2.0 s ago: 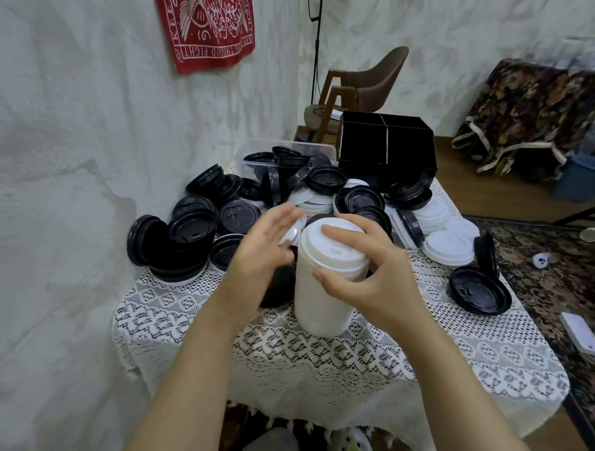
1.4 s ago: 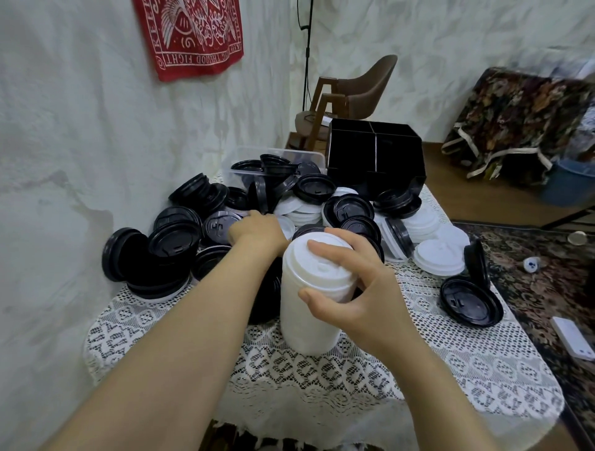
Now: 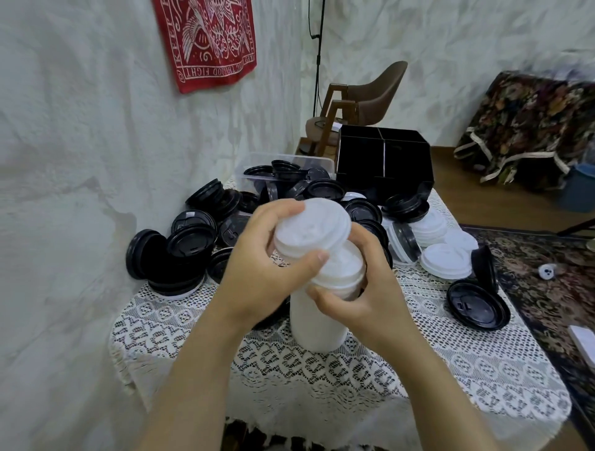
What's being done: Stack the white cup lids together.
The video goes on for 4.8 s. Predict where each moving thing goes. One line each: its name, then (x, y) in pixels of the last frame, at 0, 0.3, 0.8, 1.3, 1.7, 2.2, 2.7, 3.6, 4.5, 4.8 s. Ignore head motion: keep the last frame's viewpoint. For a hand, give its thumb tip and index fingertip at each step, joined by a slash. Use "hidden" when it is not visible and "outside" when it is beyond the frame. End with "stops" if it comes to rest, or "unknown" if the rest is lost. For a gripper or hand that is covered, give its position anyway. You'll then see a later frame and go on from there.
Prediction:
white cup lid: (312, 229) (329, 246) (330, 257) stops
white cup lid: (446, 260) (446, 260) (446, 260) (446, 260) (446, 260) (446, 260) (438, 256) (402, 258) (421, 354) (421, 350)
left hand: (326, 256)/(308, 207) (339, 275)/(336, 220) (339, 285)/(340, 231) (345, 279)/(342, 231) (351, 288)/(334, 229) (347, 284)/(331, 230) stops
right hand: (303, 296)/(330, 225) (310, 298)/(349, 213) (307, 300)/(330, 231) (308, 291)/(330, 235) (319, 294)/(331, 234) (414, 254)/(427, 219) (423, 268)/(433, 243) (385, 268)/(388, 233) (399, 366)/(412, 295) (398, 357)/(426, 296)

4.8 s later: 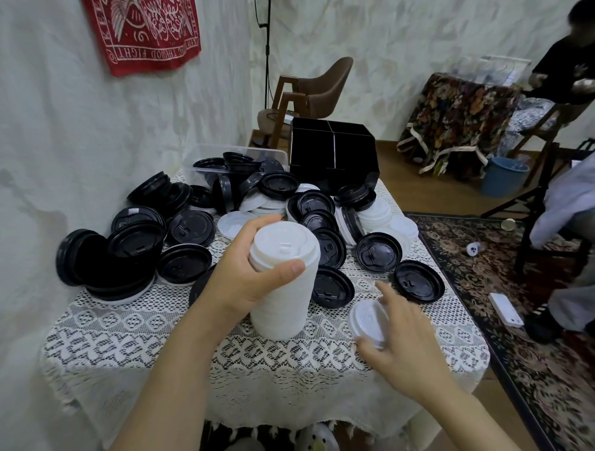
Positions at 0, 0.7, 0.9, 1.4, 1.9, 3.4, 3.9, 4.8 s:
white cup lid: (371, 323) (379, 314) (371, 276) (234, 210) (239, 236) (283, 221) (260, 232) (261, 232)
white cup lid: (236, 224) (236, 224) (236, 224) (236, 224) (236, 224) (218, 212) (216, 276) (219, 274)
left hand: (303, 271)/(286, 219) (303, 272)/(287, 221) (304, 275)/(287, 220) (308, 277)/(294, 221) (306, 289)/(285, 218) (207, 217)/(207, 203) (201, 293)/(205, 255) (236, 277)/(220, 247)
right hand: (353, 335)/(376, 277) (361, 335)/(378, 285) (357, 300)/(373, 251) (283, 248)/(293, 199) (268, 270)/(275, 219) stops

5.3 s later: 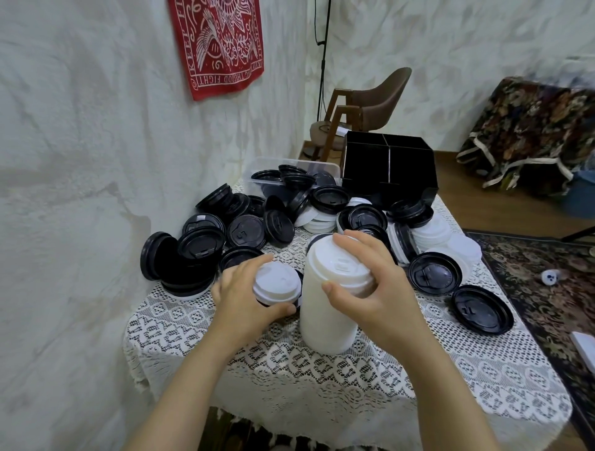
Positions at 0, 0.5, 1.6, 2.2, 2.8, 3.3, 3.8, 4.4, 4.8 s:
white cup lid: (276, 283) (282, 217) (343, 258) (345, 267) (336, 266) stops
white cup lid: (396, 244) (396, 244) (396, 244) (396, 244) (396, 244) (396, 244) (394, 232) (421, 225) (386, 267)
left hand: (297, 303)/(274, 255) (283, 244)/(275, 197) (342, 277)/(351, 231) (343, 283)/(347, 245) (348, 287)/(336, 241) (350, 297)/(338, 244) (344, 294)/(338, 244) stops
right hand: (320, 287)/(327, 239) (322, 290)/(336, 230) (343, 273)/(339, 235) (345, 273)/(340, 251) (335, 282)/(328, 259) (371, 248)/(369, 224) (392, 243)/(400, 220) (440, 227)/(440, 205) (399, 254)/(387, 240)

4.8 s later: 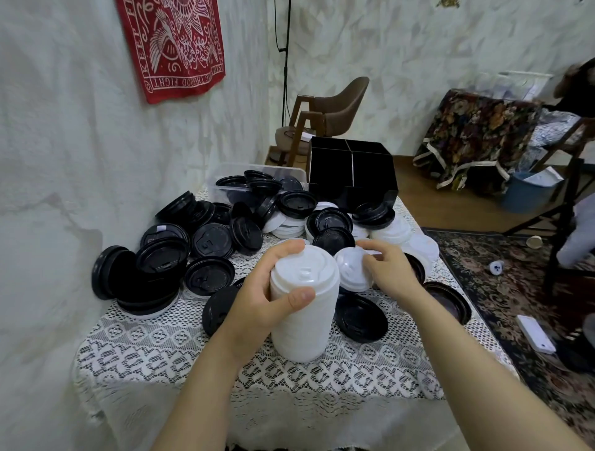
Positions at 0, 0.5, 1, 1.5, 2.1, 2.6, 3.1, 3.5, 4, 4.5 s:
white cup lid: (354, 269) (353, 263) (310, 260) (301, 267) (306, 274) (311, 266) (308, 261) stops
white cup lid: hidden hidden hidden hidden hidden (289, 243) (292, 245) (285, 249) (251, 244) (236, 270)
left hand: (316, 298)/(308, 250) (316, 299)/(307, 249) (324, 307)/(301, 240) (320, 305)/(306, 240) (304, 296)/(307, 248) (273, 236)/(272, 221) (295, 265)/(307, 252) (292, 264)/(292, 256) (226, 258)/(244, 244) (206, 271)/(241, 247)
right hand: (366, 255)/(354, 242) (339, 282)/(355, 237) (306, 291)/(297, 239) (301, 297)/(284, 252) (291, 307)/(283, 261) (285, 309)/(297, 260) stops

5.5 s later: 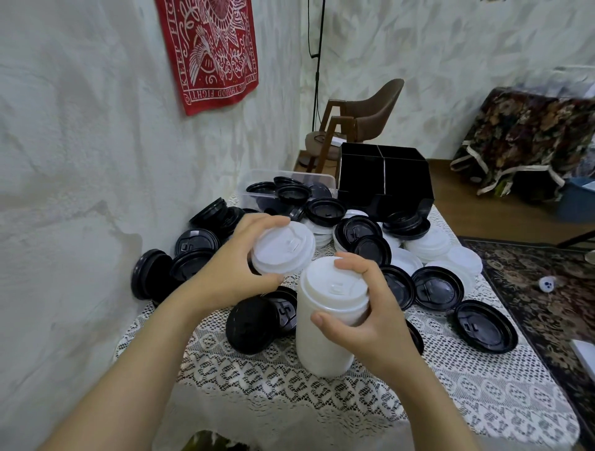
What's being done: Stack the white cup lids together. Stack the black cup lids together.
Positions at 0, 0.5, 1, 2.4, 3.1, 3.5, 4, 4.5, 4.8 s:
tall stack of white cup lids: (328, 319) (329, 322) (330, 319) (324, 309) (321, 216) (308, 215) (300, 229) stops
white cup lid: (283, 248) (333, 273) (335, 278) (328, 274) (327, 172) (310, 181) (302, 197) stops
left hand: (286, 279)/(294, 223) (304, 301)/(357, 265) (341, 299)/(359, 281) (343, 374)/(292, 286) (345, 269)/(291, 190) (324, 258)/(290, 194) (305, 272)/(283, 213) (284, 255)/(268, 207) (286, 254)/(274, 226)
right hand: (314, 325)/(330, 268) (310, 322)/(362, 232) (310, 321)/(335, 248) (311, 315)/(329, 261) (309, 196)/(327, 161) (294, 192)/(309, 171) (289, 209)/(301, 189) (290, 218)/(309, 180) (350, 239)/(356, 217)

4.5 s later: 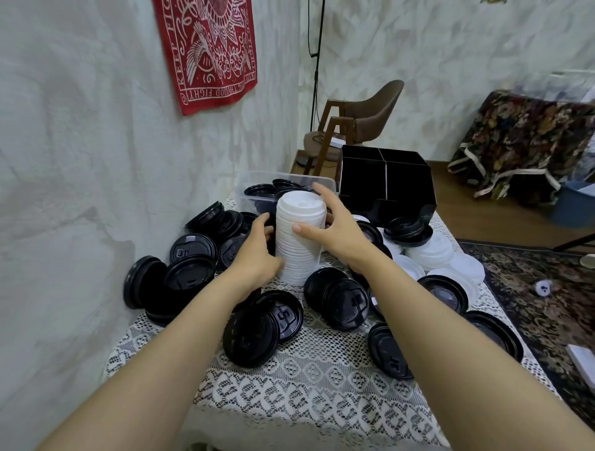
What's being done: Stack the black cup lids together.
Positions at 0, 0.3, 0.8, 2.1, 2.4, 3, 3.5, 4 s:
black cup lid: (391, 351) (391, 351) (388, 349) (339, 369) (339, 370) (335, 378) (335, 384) hidden
black cup lid: (345, 303) (345, 303) (345, 303) (344, 302) (361, 300) (346, 323) (342, 348) (333, 363)
left hand: (283, 263)/(267, 213) (286, 264)/(274, 234) (350, 350)/(358, 328) (340, 391)/(339, 319) (346, 372)/(337, 305) (335, 345)/(327, 294) (327, 389)/(328, 309) (328, 392)/(329, 323)
right hand: (291, 226)/(311, 186) (354, 250)/(359, 226) (370, 355)/(379, 317) (329, 318)/(348, 272) (342, 308)/(369, 271) (356, 353)/(368, 301) (343, 390)/(342, 318) (331, 400)/(333, 329)

